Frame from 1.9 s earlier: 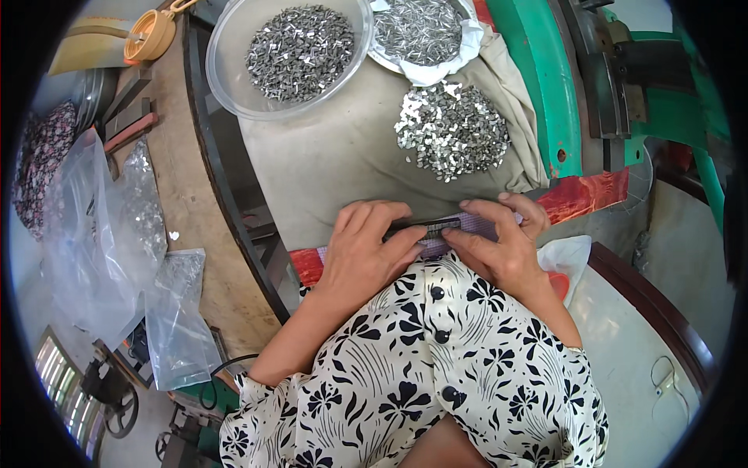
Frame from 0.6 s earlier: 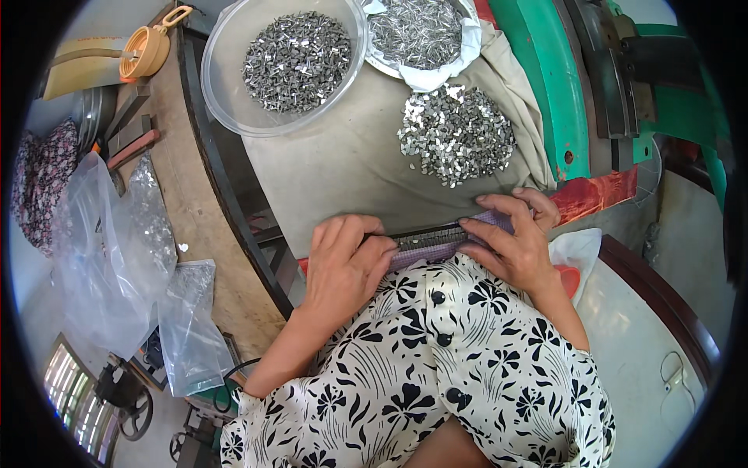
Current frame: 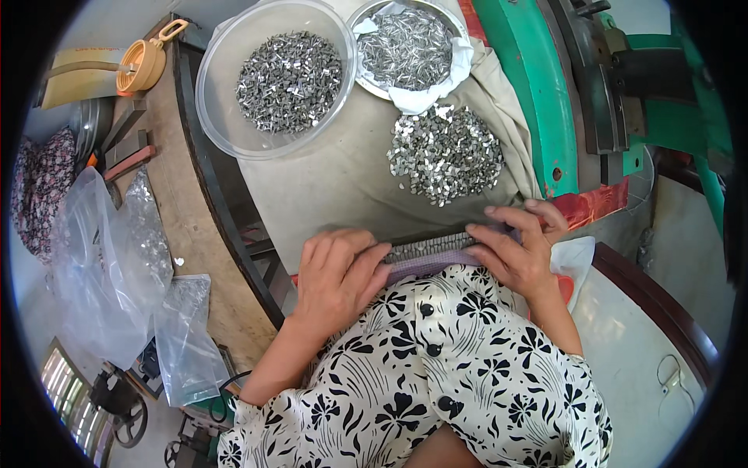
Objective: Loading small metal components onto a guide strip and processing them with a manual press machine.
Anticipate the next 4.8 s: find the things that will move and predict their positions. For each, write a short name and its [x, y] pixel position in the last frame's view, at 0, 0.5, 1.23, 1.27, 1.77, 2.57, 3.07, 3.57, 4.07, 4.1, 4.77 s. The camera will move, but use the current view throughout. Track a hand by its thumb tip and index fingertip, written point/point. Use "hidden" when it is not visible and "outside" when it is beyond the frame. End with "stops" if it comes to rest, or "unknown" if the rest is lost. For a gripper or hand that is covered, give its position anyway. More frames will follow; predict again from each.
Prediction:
dark metal guide strip loaded with small links: [428, 247] [434, 231] [422, 239] stops
pinch of thin metal pins: hidden hidden hidden hidden hidden hidden [437, 32] [437, 43] [425, 34] [424, 34] [411, 133]
left hand: [382, 270]/[381, 250] [399, 256]/[399, 230] [378, 261]/[377, 238] [379, 261]/[378, 238] [392, 262]/[380, 234] [439, 195]/[438, 184] [423, 64]/[419, 34] [421, 54]/[414, 49] [410, 41]/[419, 38] [407, 41]/[419, 37] [386, 196]/[386, 182]
right hand: [469, 249]/[472, 232] [466, 244]/[469, 219] [474, 219]/[471, 199] [477, 203]/[475, 184] [435, 82]/[424, 70] [414, 86]/[402, 75] [435, 43]/[429, 42] [435, 44]/[418, 51] [430, 26]/[415, 40] [429, 24]/[414, 39] [460, 146]/[453, 145]

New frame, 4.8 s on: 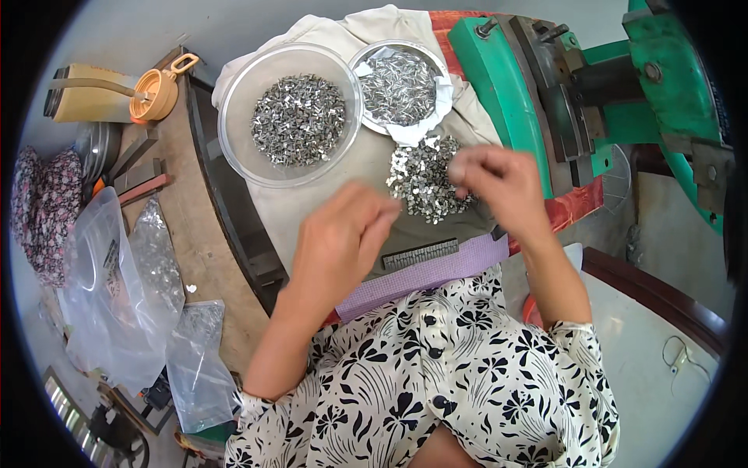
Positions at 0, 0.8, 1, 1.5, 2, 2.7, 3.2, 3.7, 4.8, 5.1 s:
dark metal guide strip loaded with small links: [420, 253] [404, 260] [400, 261] [394, 266] [393, 266] [393, 265] [397, 262] [401, 260] [405, 259] [408, 258]
pinch of thin metal pins: [406, 162] [397, 243] [383, 252] [375, 257] [376, 259] [376, 258] [386, 257] [397, 253] [407, 252] [413, 250]
left hand: [388, 217]/[387, 205] [370, 279]/[365, 259] [372, 276]/[369, 261] stops
right hand: [447, 169]/[441, 169] [403, 247]/[405, 239] [390, 254]/[390, 247] [384, 260]/[386, 249] [386, 262]/[388, 249] [386, 262]/[388, 250] [397, 261]/[400, 247] [406, 259]/[409, 245] [414, 258]/[417, 244] [421, 255]/[423, 243]

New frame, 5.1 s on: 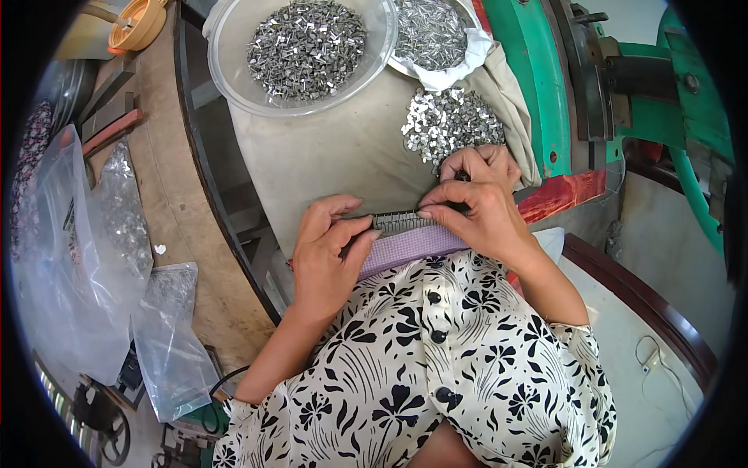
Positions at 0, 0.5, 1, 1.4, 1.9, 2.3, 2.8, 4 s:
pinch of thin metal pins: [418, 212] [423, 207] [424, 212] [435, 209] [442, 207] [421, 213] [421, 214] hidden
right hand: [427, 218]/[430, 205] [432, 214]/[434, 203] [435, 218]/[438, 206] [444, 215]/[447, 202] [453, 216]/[450, 203] [431, 217]/[436, 205] [431, 219]/[435, 208] [453, 216]/[453, 201]

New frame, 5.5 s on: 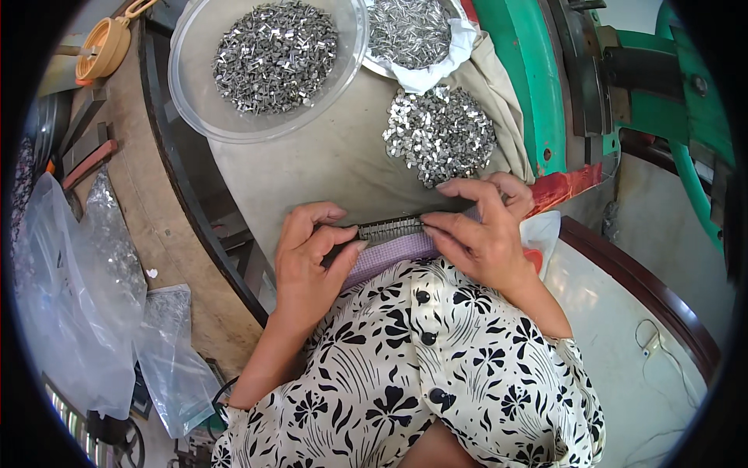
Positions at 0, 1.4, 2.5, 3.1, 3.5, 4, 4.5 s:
dark metal guide strip loaded with small links: [392, 228] [394, 228] [404, 226] stops
right hand: [435, 232]/[433, 220] [425, 224]/[426, 213] [444, 240]/[448, 233] [457, 244]/[461, 234] [456, 244]/[462, 233] [454, 239]/[459, 232] [450, 240]/[457, 233]

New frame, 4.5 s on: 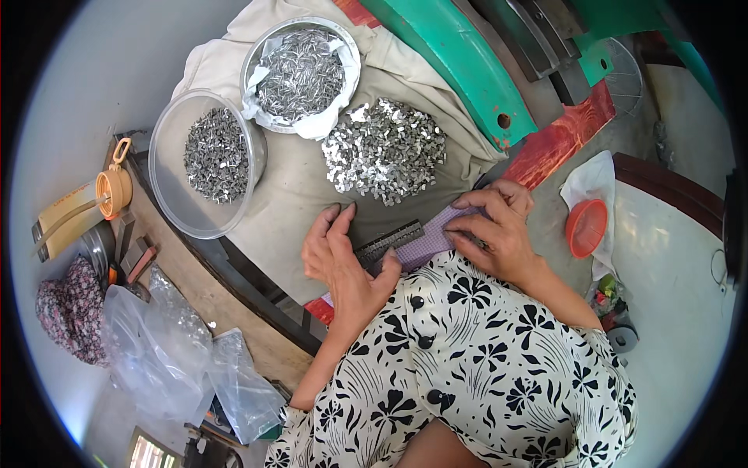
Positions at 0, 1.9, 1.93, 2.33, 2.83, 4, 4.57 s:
left hand: [385, 255]/[347, 205] [358, 277]/[334, 259] [357, 277]/[334, 259] [354, 277]/[335, 258] [342, 269]/[334, 256] [339, 266]/[330, 254] [360, 274]/[341, 256]
right hand: [453, 237]/[455, 229] [415, 218]/[409, 209] [412, 219]/[407, 210] [404, 224]/[399, 215] [402, 223]/[404, 215] [367, 232]/[359, 228] [359, 237]/[353, 232]

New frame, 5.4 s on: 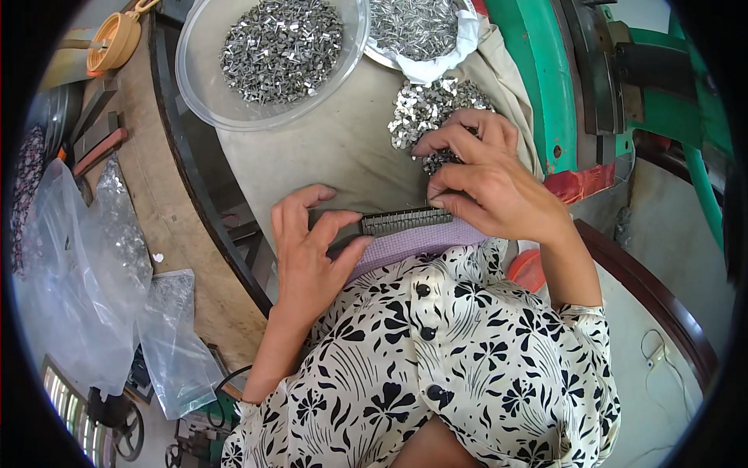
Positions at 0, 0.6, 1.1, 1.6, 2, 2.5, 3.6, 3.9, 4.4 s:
dark metal guide strip loaded with small links: [406, 219] [403, 220] [404, 219] [400, 216] [390, 225] [390, 225] [403, 218] [410, 213] [423, 208]
left hand: [360, 243]/[349, 218] [359, 240]/[350, 220] [355, 242]/[347, 220] [350, 238]/[342, 215] [345, 251]/[334, 228] [344, 250]/[331, 232] [360, 239]/[349, 223] [363, 238]/[353, 224] [378, 231]/[369, 217]
right hand: [441, 200]/[444, 194] [439, 211]/[444, 201] [453, 231]/[456, 205] [449, 227]/[454, 205] [451, 219]/[449, 206] [440, 205]/[444, 196] [454, 214]/[449, 205] [474, 216]/[474, 204] [524, 200]/[537, 176]

